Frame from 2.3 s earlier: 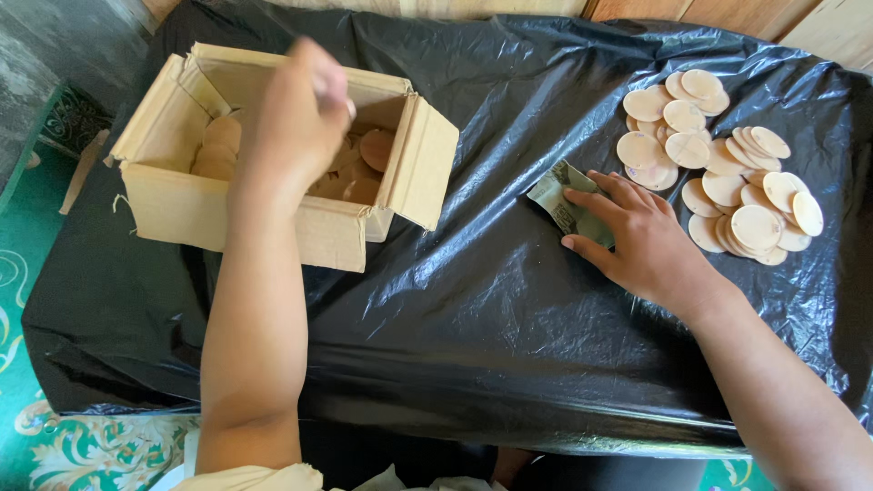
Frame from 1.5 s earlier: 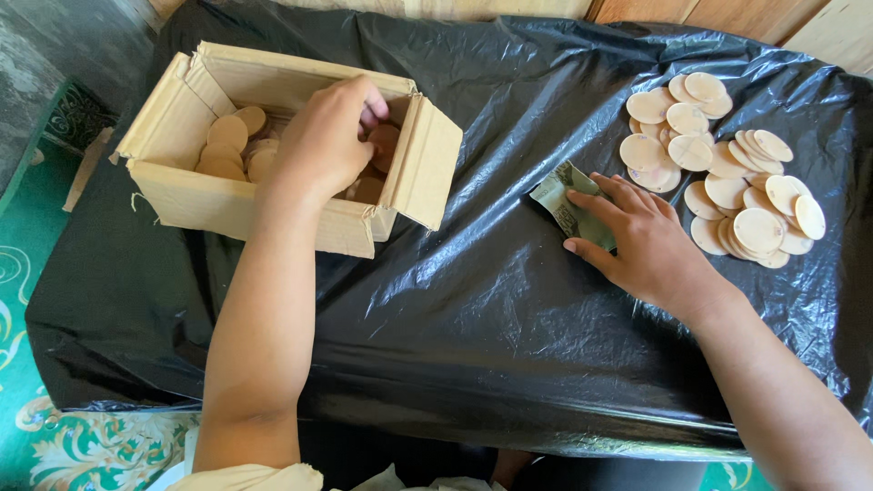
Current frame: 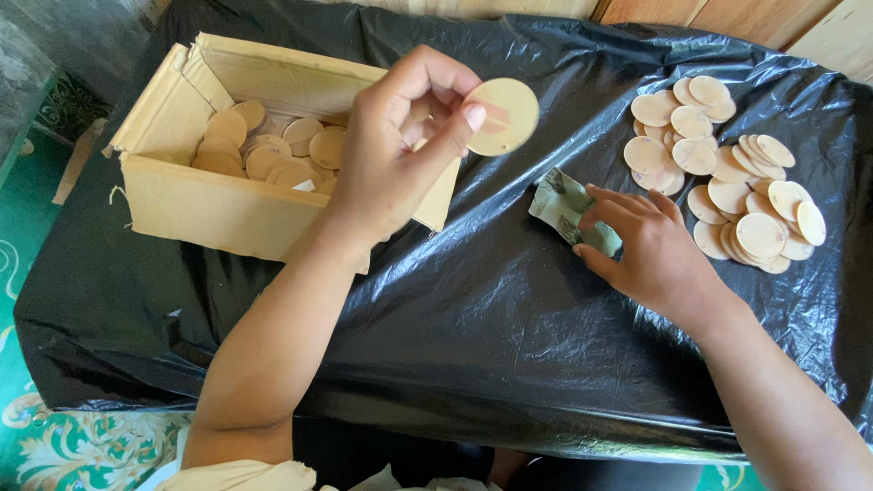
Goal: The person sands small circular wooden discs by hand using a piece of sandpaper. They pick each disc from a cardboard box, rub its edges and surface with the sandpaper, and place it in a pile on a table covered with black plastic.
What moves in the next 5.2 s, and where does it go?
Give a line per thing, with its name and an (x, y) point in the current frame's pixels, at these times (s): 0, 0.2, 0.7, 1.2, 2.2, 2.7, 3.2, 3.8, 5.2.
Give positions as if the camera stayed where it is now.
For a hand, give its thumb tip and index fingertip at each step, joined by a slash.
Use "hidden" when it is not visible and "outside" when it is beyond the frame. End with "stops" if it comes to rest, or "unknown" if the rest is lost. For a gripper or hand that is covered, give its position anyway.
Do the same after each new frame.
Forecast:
round wooden disc: (499, 116) (540, 153) (519, 192) (525, 227) (549, 236) (544, 232) (558, 242) (550, 233) (548, 239)
gray-green sandpaper piece: (576, 213) (585, 210) (587, 208) (589, 216) (603, 201) (608, 238) (608, 234) (617, 239) (620, 260)
left hand: (482, 108)/(474, 109) (520, 147)/(515, 145) (529, 167)/(516, 178) (541, 204)/(526, 213) (562, 219)/(543, 218) (563, 224)/(547, 221) (570, 227)/(551, 245) (571, 213)/(548, 233) (568, 219)/(547, 236)
right hand: (580, 252)/(585, 233) (585, 234)/(591, 200) (581, 263)/(611, 213) (628, 221)/(614, 221) (642, 201)/(666, 196) (624, 234)/(630, 232) (591, 254)/(599, 247) (590, 265)/(580, 247) (579, 273)/(571, 268)

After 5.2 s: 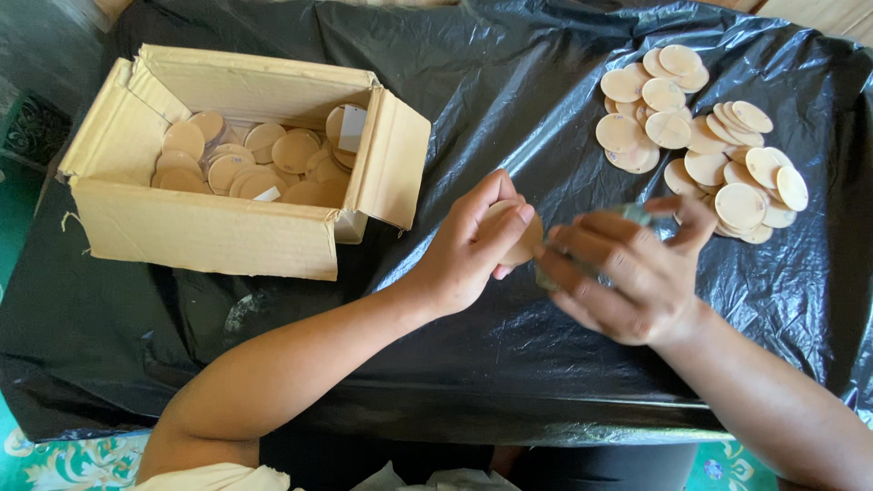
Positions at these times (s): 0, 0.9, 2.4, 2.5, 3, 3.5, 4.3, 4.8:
gray-green sandpaper piece: (587, 248) (578, 251) (586, 255) (586, 254) (577, 264) (579, 258) stops
right hand: (547, 265)/(539, 260) (558, 243)/(544, 243) (534, 260)/(546, 262) (531, 263)/(543, 270) (538, 266)/(538, 268) (534, 264)/(544, 273) (539, 255)/(547, 266) (553, 261)/(556, 263)

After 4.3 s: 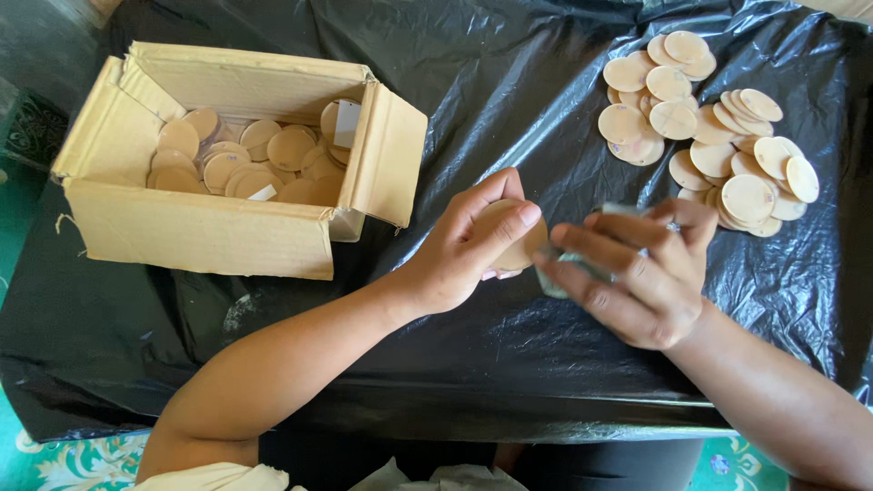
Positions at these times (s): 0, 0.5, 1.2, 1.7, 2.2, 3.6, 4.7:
round wooden disc: (511, 236) (511, 237) (518, 253) (511, 240) (519, 267) (519, 250) (524, 226)
left hand: (533, 214)/(512, 234) (530, 213)/(511, 239) (534, 217)/(515, 248) (520, 198)/(510, 240) (530, 221)/(524, 262) (530, 215)/(514, 244) (521, 207)/(505, 222)
right hand: (537, 254)/(546, 265) (551, 260)/(554, 262) (546, 256)/(549, 250) (556, 264)/(536, 259) (571, 255)/(542, 249) (564, 245)/(543, 236) (542, 240)/(557, 228)

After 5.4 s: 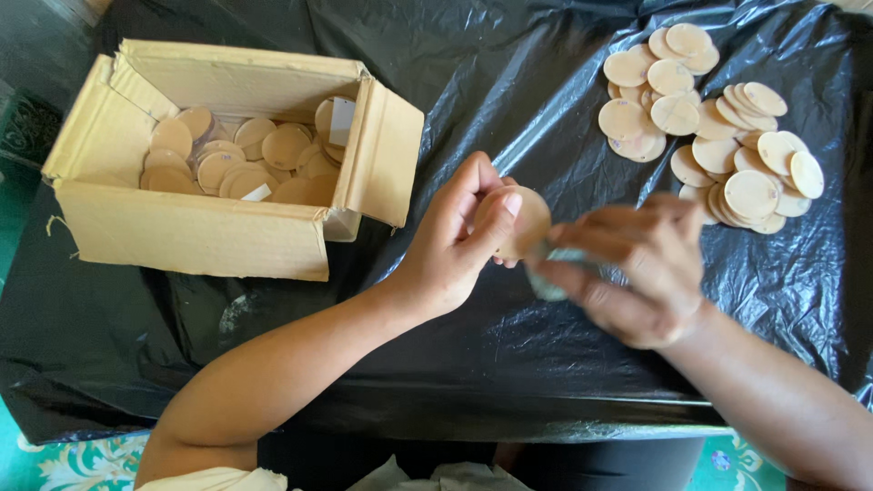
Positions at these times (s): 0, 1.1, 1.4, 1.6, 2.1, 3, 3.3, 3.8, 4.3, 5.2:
gray-green sandpaper piece: (567, 265) (575, 257) (568, 263) (585, 247) (581, 246) (581, 241) (565, 258) (575, 249) (576, 248) (581, 229)
left hand: (515, 202)/(497, 214) (520, 208)/(508, 222) (517, 203)/(506, 218) (529, 214)/(505, 218) (522, 201)/(491, 217) (527, 210)/(488, 206) (525, 213)/(512, 184) (527, 216)/(510, 186) stops
right hand: (534, 273)/(545, 262) (544, 258)/(551, 248) (541, 270)/(550, 252) (558, 246)/(558, 234) (548, 241)/(562, 235) (547, 230)/(568, 241) (530, 248)/(538, 254) (538, 239)/(555, 241) (542, 251)/(558, 244) (554, 228)/(550, 221)

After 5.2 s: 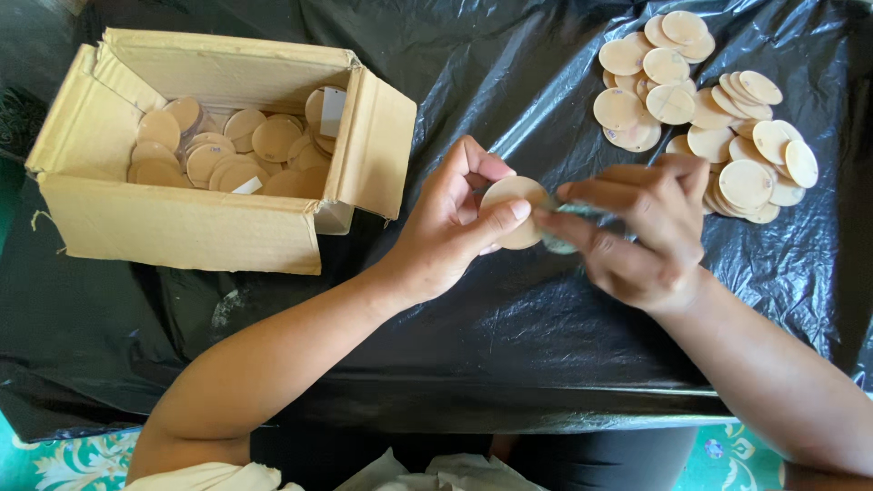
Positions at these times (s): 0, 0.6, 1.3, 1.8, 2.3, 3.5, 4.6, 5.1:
round wooden disc: (516, 211) (513, 202) (506, 197) (500, 211) (496, 206) (499, 215) (497, 218) (502, 224)
gray-green sandpaper piece: (574, 222) (575, 219) (560, 239) (562, 222) (559, 228) (549, 252) (549, 256) (573, 216)
left hand: (519, 210)/(502, 184) (514, 200)/(487, 176) (511, 195)/(484, 170) (513, 198)/(500, 181) (504, 191)/(490, 176) (512, 198)/(500, 186) (510, 196)/(521, 190) (521, 204)/(528, 204)
right hand: (548, 222)/(543, 215) (550, 211)/(539, 206) (527, 237)/(526, 236) (525, 217)/(554, 232) (554, 216)/(520, 216) (528, 255)/(512, 245) (513, 257)/(520, 252) (565, 213)/(535, 205)

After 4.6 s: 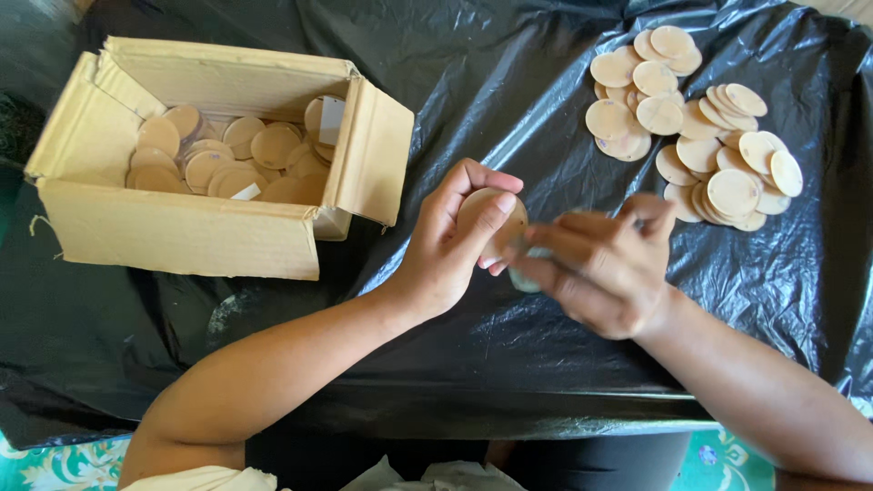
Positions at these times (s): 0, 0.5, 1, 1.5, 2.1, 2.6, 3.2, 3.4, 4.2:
round wooden disc: (492, 225) (497, 231) (504, 198) (498, 192) (519, 206) (501, 200) (504, 208) (498, 197) (503, 206)
gray-green sandpaper piece: (543, 263) (566, 224) (600, 190) (603, 176) (580, 197) (566, 205) stops
left hand: (506, 204)/(516, 198) (517, 212)/(523, 212) (521, 211)/(505, 178) (509, 191)/(495, 197) (527, 217)/(542, 196) (504, 199)/(526, 200) (508, 209)/(529, 210) (501, 195)/(508, 204) (506, 201)/(529, 201)
right hand: (508, 263)/(515, 259) (558, 221)/(530, 213) (581, 175)/(571, 163) (588, 166)/(592, 154) (581, 190)/(544, 179) (560, 200)/(530, 189) (563, 200)/(528, 188) stops

